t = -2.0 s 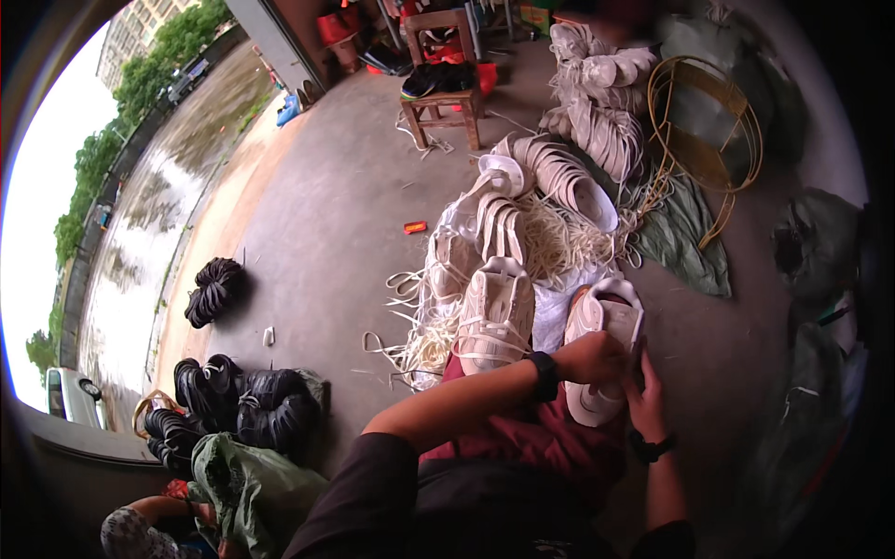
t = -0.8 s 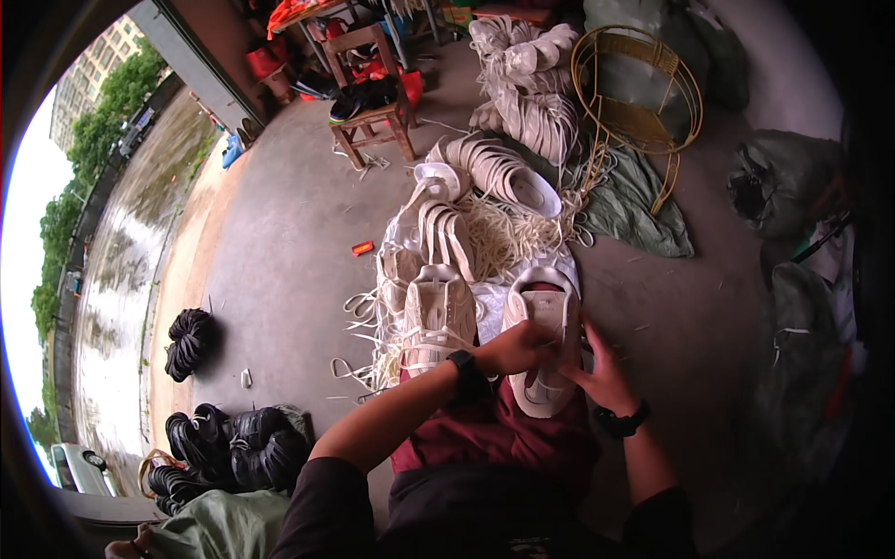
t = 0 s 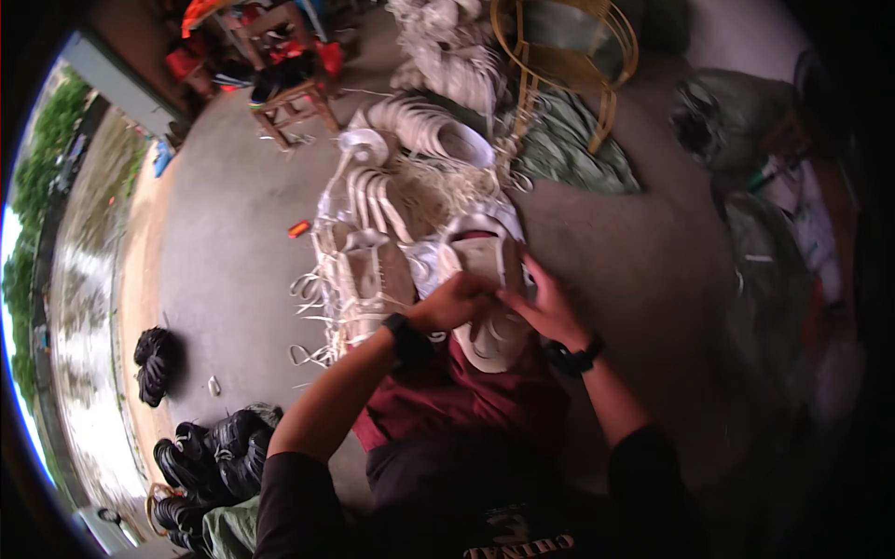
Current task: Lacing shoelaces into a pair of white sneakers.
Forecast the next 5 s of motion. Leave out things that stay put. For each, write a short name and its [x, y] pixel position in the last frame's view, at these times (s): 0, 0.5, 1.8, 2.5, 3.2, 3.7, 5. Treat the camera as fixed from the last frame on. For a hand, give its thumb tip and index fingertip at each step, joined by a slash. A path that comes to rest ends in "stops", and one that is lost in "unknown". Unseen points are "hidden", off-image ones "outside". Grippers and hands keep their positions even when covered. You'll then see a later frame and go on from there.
white sneaker: [484, 286] [491, 283] [479, 281] [479, 281] [488, 281] [491, 278] [514, 276]
white shoelace: [475, 327] [511, 309] [488, 303] [489, 304] [450, 290] [490, 301] [476, 275]
left hand: [492, 305]/[507, 300] [512, 298]/[514, 298] [477, 287]/[476, 283] [483, 298]/[479, 293] [363, 248]/[357, 235] [482, 294]/[482, 290] [422, 242]/[430, 232]
right hand: [505, 293]/[523, 245] [518, 285]/[519, 226] [500, 286]/[509, 231] [507, 314]/[517, 308] [519, 310]/[522, 308] [521, 309]/[521, 304] [542, 302]/[539, 299]

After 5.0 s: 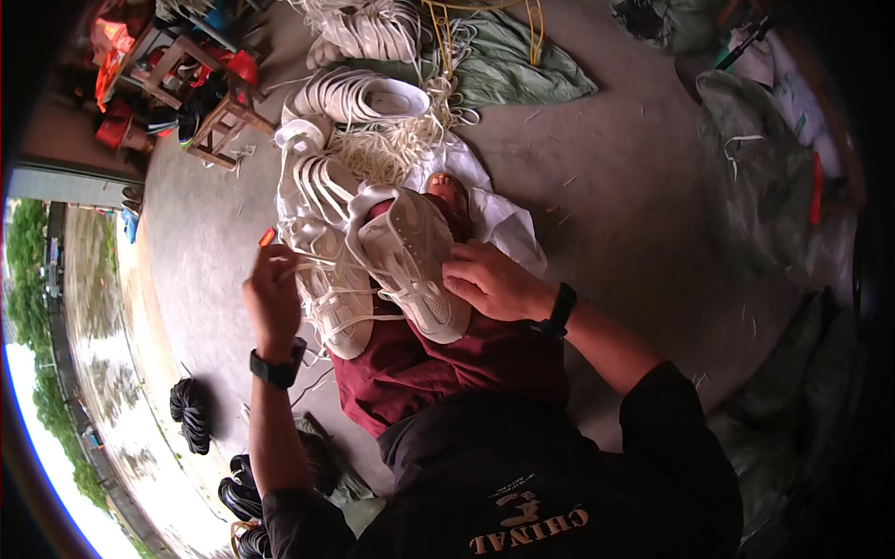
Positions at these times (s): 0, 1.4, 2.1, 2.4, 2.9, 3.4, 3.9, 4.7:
white sneaker: [411, 261] [365, 282] [346, 293] [351, 292] [357, 286] [350, 285] [360, 278] [384, 263]
white shoelace: [366, 274] [374, 300] [356, 309] [361, 308] [371, 304] [361, 303] [356, 297] [381, 294]
left hand: [295, 263]/[297, 250] [370, 311]/[359, 300] [360, 314]/[351, 311] [364, 314]/[356, 310] [365, 312]/[356, 305] [353, 302]/[347, 283] [344, 290]/[334, 285] [379, 294]/[376, 271]
right hand: [452, 283]/[452, 277] [394, 305]/[405, 302] [377, 309]/[383, 317] [379, 312]/[385, 321] [393, 312]/[401, 297] [372, 302]/[375, 241] unknown

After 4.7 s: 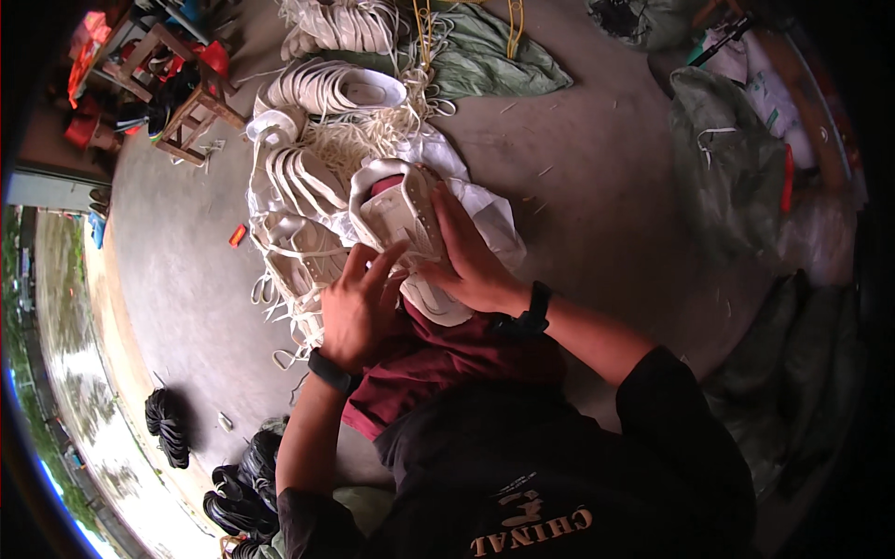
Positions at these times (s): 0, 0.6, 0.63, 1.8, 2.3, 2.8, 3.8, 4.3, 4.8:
white sneaker: [407, 238] [425, 224] [427, 223] [438, 225] [399, 254] [377, 270] [374, 258] [377, 263] [379, 267]
white shoelace: [406, 273] [424, 258] [426, 258] [402, 295] [448, 290] [422, 297] [365, 302] [330, 324] [341, 317]
left hand: [403, 272]/[400, 246] [435, 258]/[430, 252] [436, 258]/[430, 253] [465, 340]/[475, 326] [393, 294]/[380, 282] [370, 310]/[371, 309] [338, 321]/[339, 325] [235, 383]/[238, 393] [226, 381]/[232, 381]
right hand: [427, 265]/[445, 188] [438, 258]/[459, 183] [439, 258]/[460, 183] [475, 255]/[476, 197] [514, 328]/[494, 323] [534, 317]/[533, 303] [411, 262]/[411, 198] unknown

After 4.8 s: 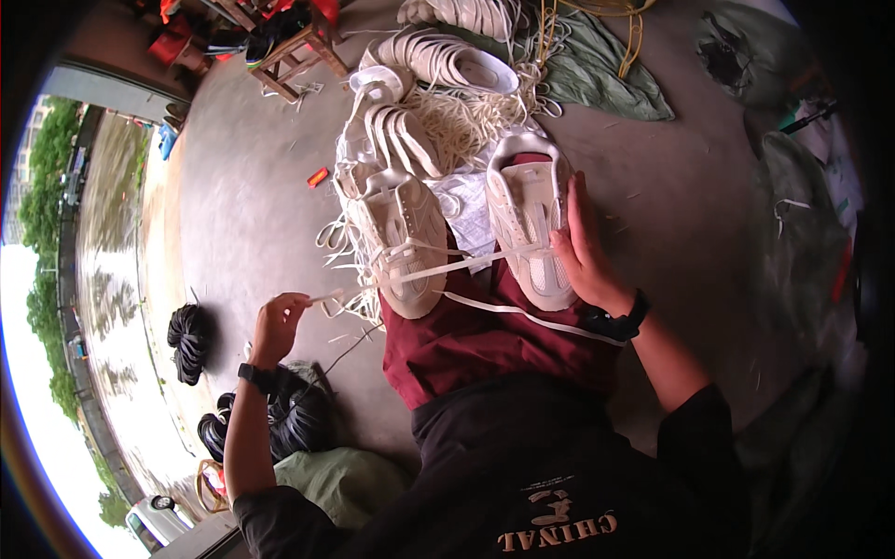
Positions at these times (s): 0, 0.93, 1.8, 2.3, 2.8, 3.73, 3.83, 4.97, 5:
white sneaker: [533, 221] [495, 254] [459, 294] [445, 266] [434, 258] [451, 245] [453, 245] [486, 236] [485, 236]
white shoelace: [447, 267] [349, 308] [318, 342] [364, 306] [374, 335] [468, 348] [472, 349] [508, 340] [508, 339]
left hand: [303, 301]/[307, 303] [204, 349]/[203, 354] [154, 412]/[157, 412] [146, 398]/[143, 391] [187, 331]/[194, 329] [461, 281]/[464, 274] [463, 280]/[465, 275] [483, 264]/[478, 269] [484, 262]/[479, 268]
right hand: [561, 231]/[578, 178] [539, 256]/[554, 199] [506, 293]/[518, 233] [475, 270]/[445, 253] [454, 376]/[470, 364] [450, 519]/[439, 502] [460, 516]/[444, 501] [531, 505]/[528, 491] [529, 504]/[526, 490]

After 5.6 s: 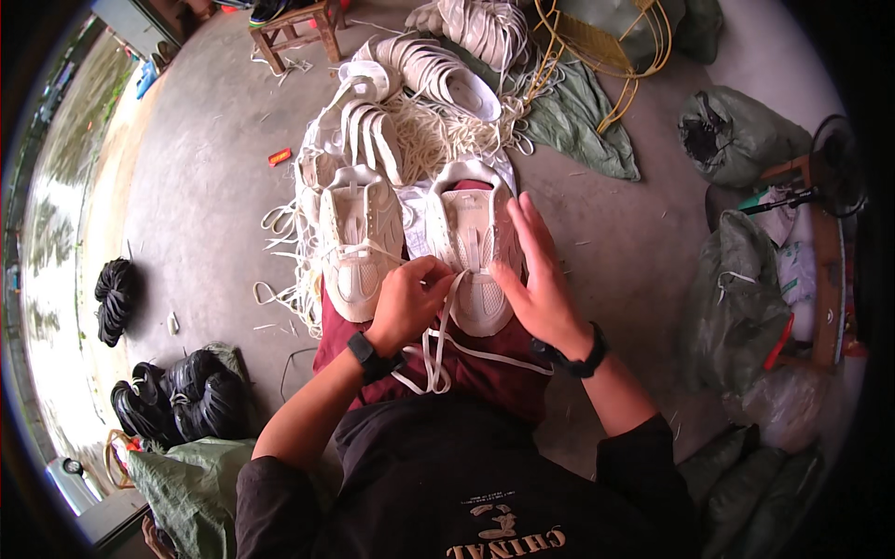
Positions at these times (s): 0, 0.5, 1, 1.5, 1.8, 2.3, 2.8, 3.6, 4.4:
white sneaker: [473, 246] [473, 241] [486, 249] [515, 259] [533, 260] [544, 271] [536, 283] [505, 277] [478, 266]
white shoelace: [439, 342] [440, 336] [444, 344] [457, 347] [470, 347] [473, 355] [469, 358] [455, 358] [445, 317]
left hand: [452, 279]/[449, 276] [454, 274]/[451, 269] [460, 276]/[483, 246] [477, 291]/[502, 259] [488, 283]/[508, 260] [495, 267]/[486, 261] [503, 275]/[476, 276] [486, 258]/[473, 252] [450, 293]/[446, 292]

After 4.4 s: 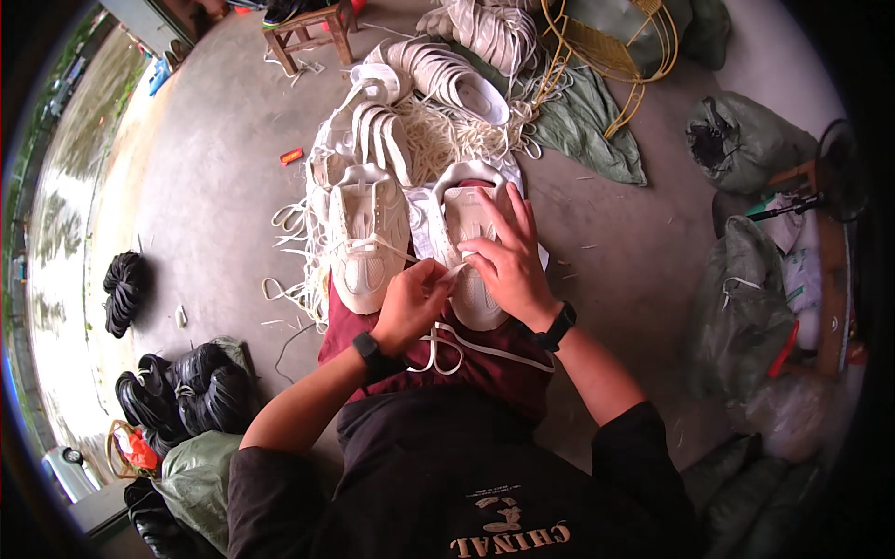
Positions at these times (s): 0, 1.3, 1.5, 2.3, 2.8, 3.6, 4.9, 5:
white sneaker: [473, 245] [455, 241] [447, 243] [461, 240] [459, 240] [459, 241] [465, 234] [462, 233]
white shoelace: [445, 300] [487, 232] [513, 230] [469, 257] [463, 259] [487, 216] [502, 240] [489, 262]
left hand: [450, 278]/[447, 279] [442, 263]/[438, 280] [435, 265]/[434, 280] [445, 268]/[444, 280] [445, 263]/[444, 277] [446, 258]/[444, 273] [442, 234]/[434, 241] [455, 226]/[455, 221]
right hand: [479, 251]/[469, 240] [566, 176]/[561, 159] [694, 153]/[689, 145] [481, 255]/[482, 239] [477, 254]/[489, 251] [554, 152]/[545, 168] [566, 207]/[563, 235] [538, 273]/[542, 297]

